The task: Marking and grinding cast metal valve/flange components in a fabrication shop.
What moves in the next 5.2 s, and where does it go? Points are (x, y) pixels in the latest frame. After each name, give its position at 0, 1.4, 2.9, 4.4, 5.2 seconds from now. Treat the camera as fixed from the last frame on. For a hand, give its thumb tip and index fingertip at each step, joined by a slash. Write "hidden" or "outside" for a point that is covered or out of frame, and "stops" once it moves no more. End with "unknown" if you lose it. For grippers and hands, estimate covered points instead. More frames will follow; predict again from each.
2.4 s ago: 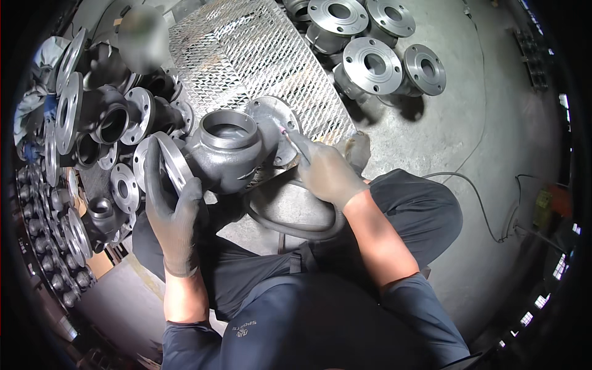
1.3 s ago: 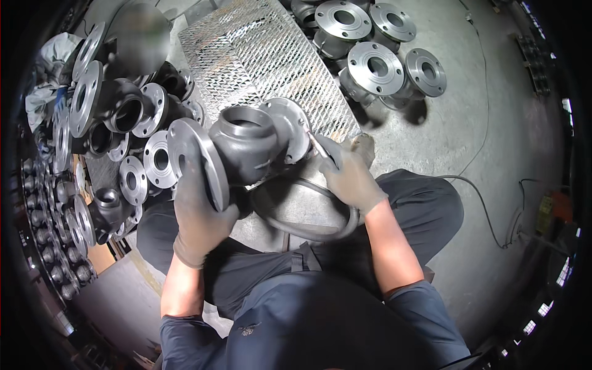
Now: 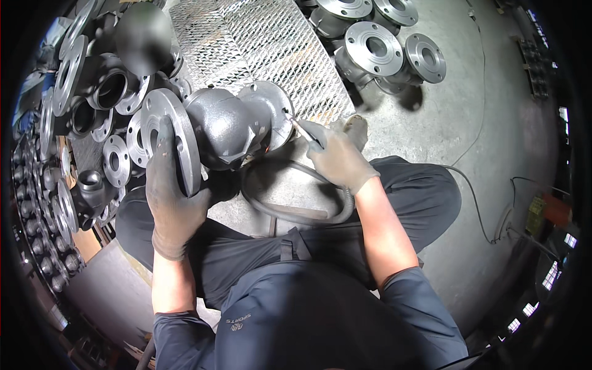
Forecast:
cast steel flanged valve body marked 65mm: (220, 129) (203, 141) (204, 134) (204, 138) (208, 137)
pneumatic pencil grinder with hose: (304, 133) (249, 136) (271, 118) (254, 137) (275, 116)
left hand: (193, 183)/(167, 124) (173, 182)/(138, 134) (194, 164)/(163, 103) (197, 168)/(161, 110) (199, 177)/(163, 118)
right hand: (310, 149)/(300, 124) (267, 155)/(248, 124) (311, 130)/(266, 106) (278, 146)/(257, 122) (293, 131)/(267, 110)

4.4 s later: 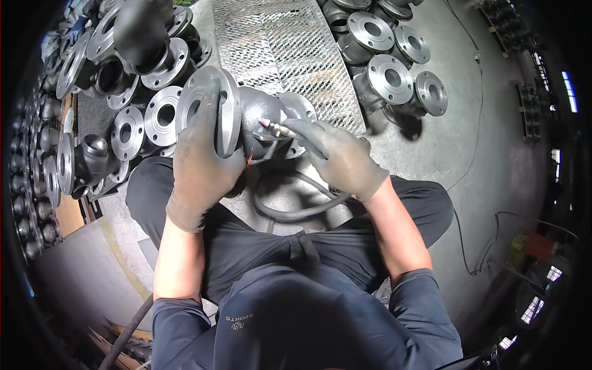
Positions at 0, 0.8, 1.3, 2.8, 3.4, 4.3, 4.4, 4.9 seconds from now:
cast steel flanged valve body marked 65mm: (248, 120) (248, 121) (247, 120) (246, 120) (238, 131) (219, 116) stops
pneumatic pencil grinder with hose: (289, 132) (308, 118) (339, 153) (327, 144) (303, 141) (269, 133) (264, 133) (268, 123)
left hand: (233, 148)/(214, 84) (230, 157)/(214, 91) (220, 151)/(200, 81) (229, 160)/(218, 95) (222, 160)/(187, 100) (197, 125)/(163, 93) (198, 123)/(164, 94) (202, 124)/(167, 95)
right hand: (307, 145)/(294, 120) (321, 135)/(303, 112) (340, 165)/(341, 140) (331, 154)/(329, 127) (306, 152)/(302, 131) (271, 147)/(275, 125) (269, 150)/(272, 125) (276, 139)/(271, 115)

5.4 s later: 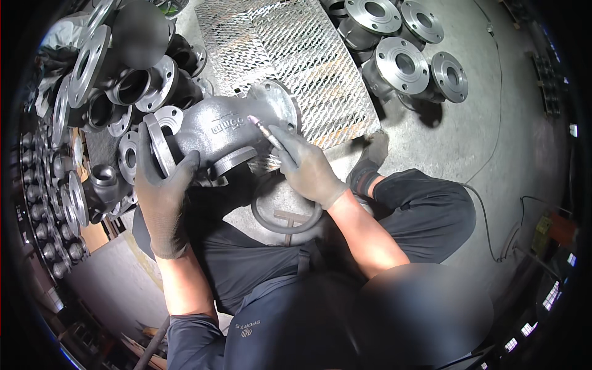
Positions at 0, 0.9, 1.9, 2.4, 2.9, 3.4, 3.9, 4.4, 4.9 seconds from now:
cast steel flanged valve body marked 65mm: (220, 131) (249, 130) (283, 77) (267, 82) (230, 139) (227, 139) (226, 138) (224, 130) (231, 124)
pneumatic pencil grinder with hose: (271, 138) (378, 150) (366, 140) (351, 137) (336, 147) (292, 151) (283, 161) (275, 148) (274, 138)
left hand: (191, 154)/(147, 125) (214, 134)/(233, 60) (246, 129)/(232, 132) (241, 110)/(238, 109) (200, 146)/(153, 118) (186, 156)/(154, 124) (182, 149)/(150, 120) (173, 134)/(146, 109) (177, 128)/(152, 115)
right hand: (281, 153)/(273, 126) (378, 166)/(379, 142) (366, 157)/(368, 131) (353, 153)/(355, 127) (336, 161)/(335, 135) (302, 168)/(297, 139) (290, 180)/(284, 156) (278, 167)/(274, 149) (279, 157)/(277, 136)

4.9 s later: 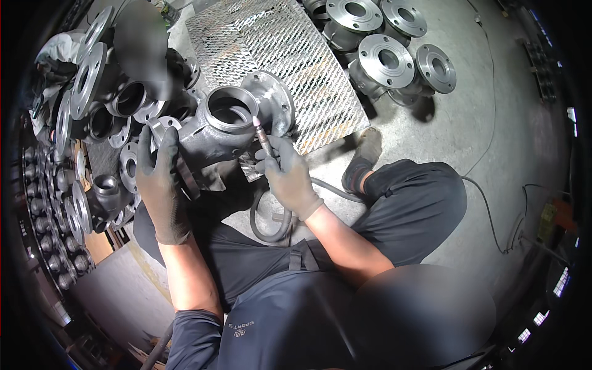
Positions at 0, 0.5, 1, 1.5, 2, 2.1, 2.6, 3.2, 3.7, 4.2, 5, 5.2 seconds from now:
cast steel flanged valve body marked 65mm: (220, 128) (233, 119) (226, 147) (224, 144) (221, 131) (225, 126) (222, 131) (225, 148) (238, 135) stops
pneumatic pencil grinder with hose: (264, 141) (310, 140) (300, 160) (301, 148) (308, 149) (317, 146) (249, 141) (328, 130) (308, 151) (302, 145) (300, 141) (299, 138)
left hand: (170, 133)/(149, 123) (227, 168)/(178, 111) (202, 162)/(157, 130) (210, 156)/(164, 124) (208, 143)/(161, 110) (228, 163)/(178, 107) (221, 177)/(177, 122) (189, 141)/(160, 121) (222, 168)/(179, 105) (231, 165)/(179, 106) (216, 191)/(188, 127) (214, 192)/(185, 130)
right hand: (269, 159)/(267, 138) (310, 155)/(310, 136) (305, 173)/(302, 144) (304, 160)/(301, 134) (312, 160)/(307, 134) (319, 157)/(318, 130) (261, 155)/(244, 126) (333, 146)/(325, 117) (313, 162)/(306, 133) (305, 155)/(301, 132) (304, 154)/(301, 131) (301, 151)/(299, 127)

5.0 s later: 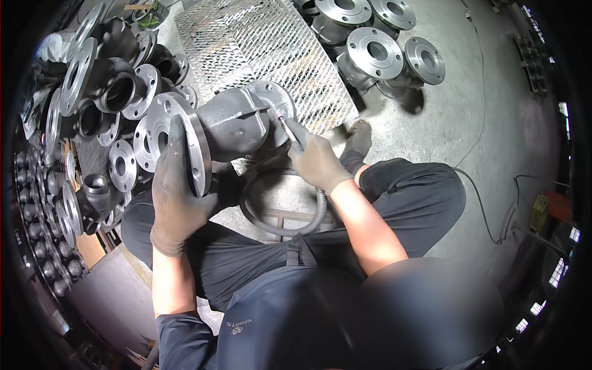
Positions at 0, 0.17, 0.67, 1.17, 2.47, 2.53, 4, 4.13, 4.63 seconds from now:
cast steel flanged valve body marked 65mm: (227, 126) (226, 125) (218, 142) (217, 135) (217, 117) (218, 113) (295, 94) (296, 93) (319, 92)
pneumatic pencil grinder with hose: (290, 132) (288, 130) (311, 135) (297, 138) (322, 122) (322, 120) (373, 75) (376, 77) (396, 76)
cast steel flanged valve body: (94, 198) (94, 198) (94, 198) (94, 198) (94, 198) (94, 198) (94, 198) (88, 201) (89, 174)
left hand: (205, 184)/(176, 118) (204, 185)/(173, 121) (182, 139)/(142, 110) (175, 145)/(149, 116) (195, 133)/(159, 96) (199, 141)/(157, 93) (119, 137)/(92, 138) (88, 196)/(64, 206) (80, 180)/(73, 174)
right hand: (294, 145)/(290, 123) (291, 142)/(288, 118) (309, 148)/(301, 120) (305, 150)/(296, 121) (329, 135)/(319, 109) (332, 135)/(322, 108) (355, 77)/(349, 73) (356, 74)/(352, 64) (377, 75)/(380, 65)

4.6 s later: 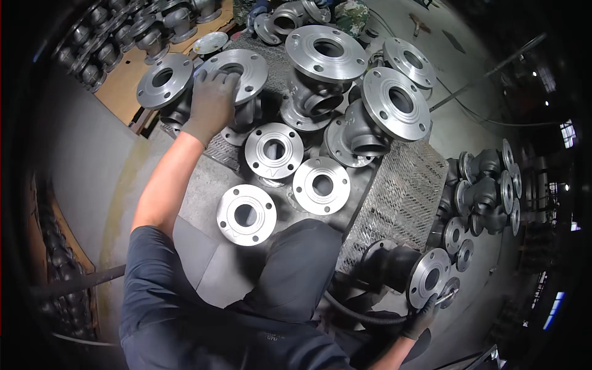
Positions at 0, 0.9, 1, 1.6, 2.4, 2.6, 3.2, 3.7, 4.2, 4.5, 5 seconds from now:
cast steel flanged valve body marked 65mm: (407, 271) (396, 272) (396, 273) (387, 256) (377, 230) (377, 208) (252, 116) (232, 109) (206, 87) stops
pneumatic pencil grinder with hose: (442, 300) (433, 298) (434, 300) (434, 295) (421, 289) (429, 282) (234, 102) (259, 123) (400, 260) (420, 292) (452, 335)
cast steel flanged valve body: (237, 94) (248, 68) stops
cast steel flanged valve body: (170, 92) (181, 88) (187, 83) (207, 52) stops
left hand: (233, 89)/(238, 75) (161, 80)/(166, 65) (163, 77)/(169, 64) (280, 141)/(276, 123) (396, 254)/(381, 234) (383, 236)/(370, 219) (154, 132)/(158, 129) (157, 109)/(163, 107) (164, 134)/(155, 131) (358, 254)/(355, 208) (388, 324)/(404, 301)
right hand: (439, 294)/(440, 288) (430, 295)/(428, 291) (430, 295)/(428, 291) (427, 289)/(425, 285) (408, 286)/(416, 273) (412, 281)/(415, 265) (221, 122)/(230, 113) (245, 147)/(254, 135) (389, 265)/(388, 254) (416, 296)/(410, 283) (451, 334)/(452, 323)

